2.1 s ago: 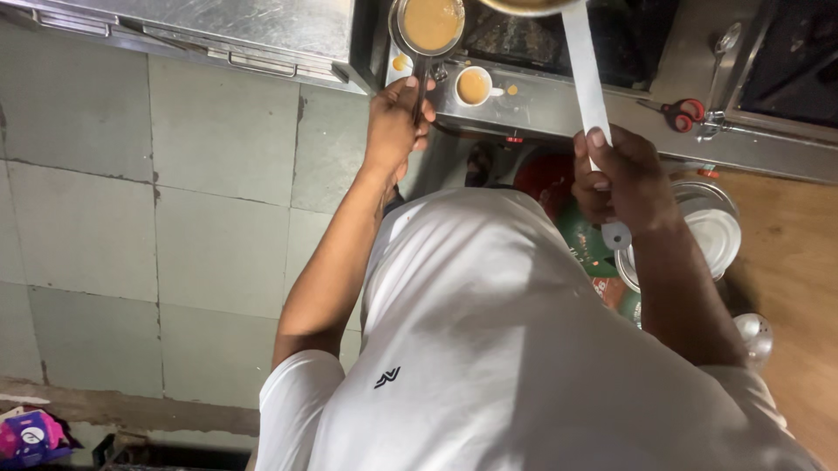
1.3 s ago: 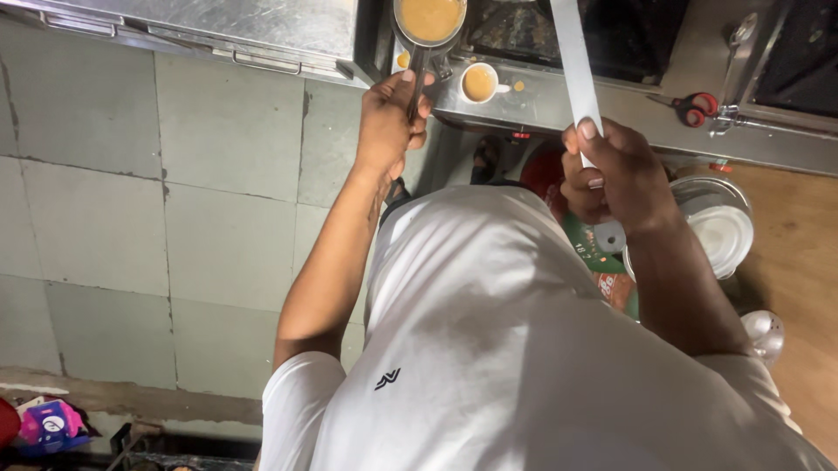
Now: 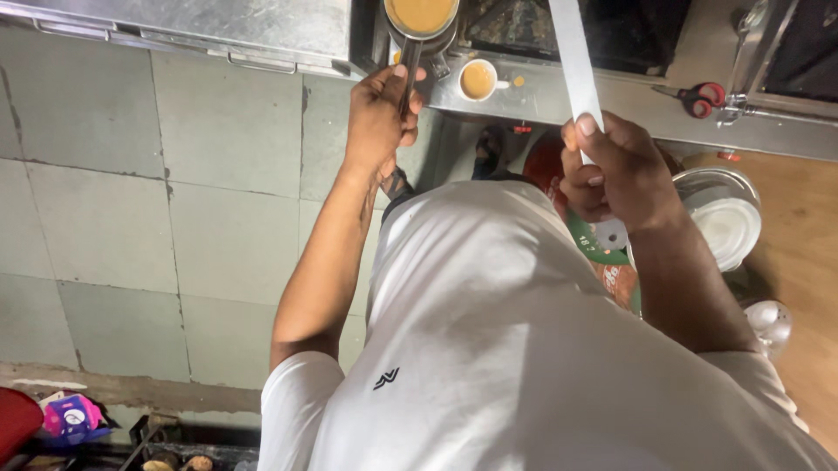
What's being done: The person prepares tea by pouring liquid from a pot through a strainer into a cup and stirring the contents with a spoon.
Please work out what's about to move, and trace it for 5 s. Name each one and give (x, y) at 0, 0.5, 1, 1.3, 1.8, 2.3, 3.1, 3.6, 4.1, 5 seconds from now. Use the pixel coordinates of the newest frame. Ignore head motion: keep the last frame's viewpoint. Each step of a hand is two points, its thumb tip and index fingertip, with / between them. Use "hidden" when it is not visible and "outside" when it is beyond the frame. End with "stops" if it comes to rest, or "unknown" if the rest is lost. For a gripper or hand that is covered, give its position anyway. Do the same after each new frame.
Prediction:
metal tea strainer with dark handle: (420, 16) (404, 20) (404, 27) (403, 20) (388, 29) (376, 33) (379, 36) (385, 37) stops
long-handled metal saucepan: (571, 46) (658, 27) (713, 39) (658, 42) outside stops
steel spoon: (746, 37) hidden hidden hidden hidden hidden hidden (378, 15) hidden hidden
left hand: (400, 67)/(423, 79) (391, 75)/(413, 83) (385, 90)/(401, 98) (384, 87)/(404, 94) (372, 96)/(387, 99) (361, 98)/(377, 101) (360, 88)/(383, 99) (368, 88)/(389, 97) stops
right hand: (583, 119)/(575, 151) (632, 90)/(611, 121) (614, 87)/(605, 110) (611, 77)/(589, 97) (628, 113)/(564, 122) (717, 57)/(723, 69) (812, 7)/outside (455, 10)/(446, 1) unknown

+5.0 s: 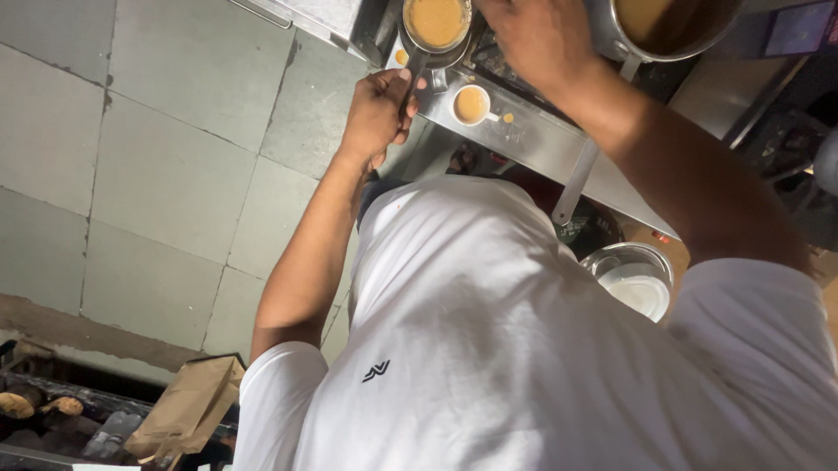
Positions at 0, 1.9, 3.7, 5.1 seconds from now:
right hand: (508, 15)/(484, 0) (527, 22)/(503, 2) (533, 37)/(504, 4) unknown

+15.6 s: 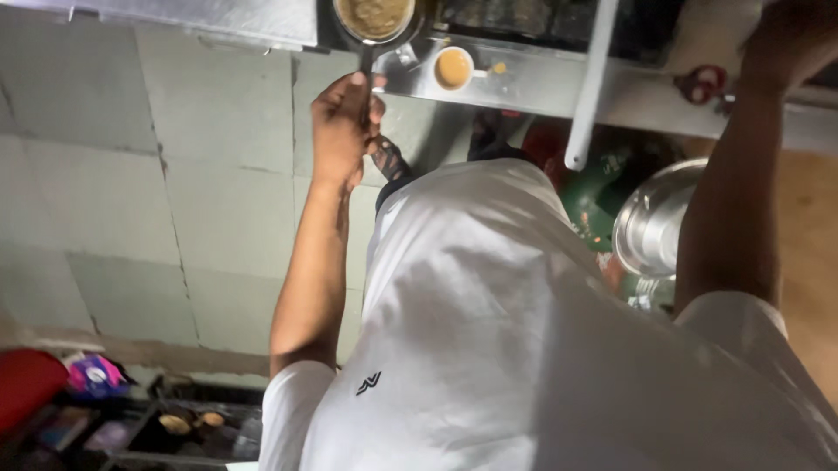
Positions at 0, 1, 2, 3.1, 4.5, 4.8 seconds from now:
metal tea strainer with dark handle: (373, 17) (380, 7) (378, 7) outside stops
long-handled metal saucepan: (597, 52) (597, 52) (597, 52) outside (450, 9) (456, 4)
left hand: (360, 74)/(384, 83) (363, 75)/(385, 87) (364, 55)/(387, 71) (374, 58)/(395, 77) (385, 63)/(405, 67) (386, 62)/(403, 71)

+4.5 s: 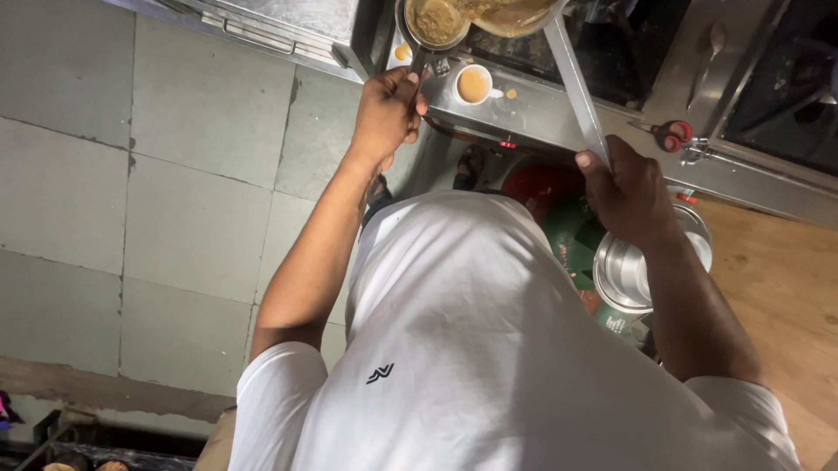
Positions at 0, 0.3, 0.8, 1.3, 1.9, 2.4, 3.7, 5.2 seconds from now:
metal tea strainer with dark handle: (436, 21) (436, 20) (435, 18) (435, 18) (433, 18) (430, 21) (421, 22) (423, 35)
long-handled metal saucepan: (517, 14) (516, 15) (518, 16) (515, 16) (527, 16) (641, 56) (640, 20) (640, 20)
steel spoon: (708, 60) (708, 60) (708, 60) (708, 60) (708, 60) (708, 60) (708, 60) (449, 12)
left hand: (414, 74)/(430, 81) (414, 73)/(428, 84) (413, 70)/(427, 82) (413, 69)/(427, 79) (411, 69)/(428, 76) (406, 74)/(423, 83) (400, 79)/(416, 89) (399, 85)/(415, 97)
right hand: (583, 153)/(593, 166) (585, 154)/(601, 167) (585, 155)/(606, 168) (584, 156)/(606, 172) (587, 161)/(583, 152) (636, 172)/(626, 192) (643, 117)/(570, 125) (492, 26)/(473, 6)

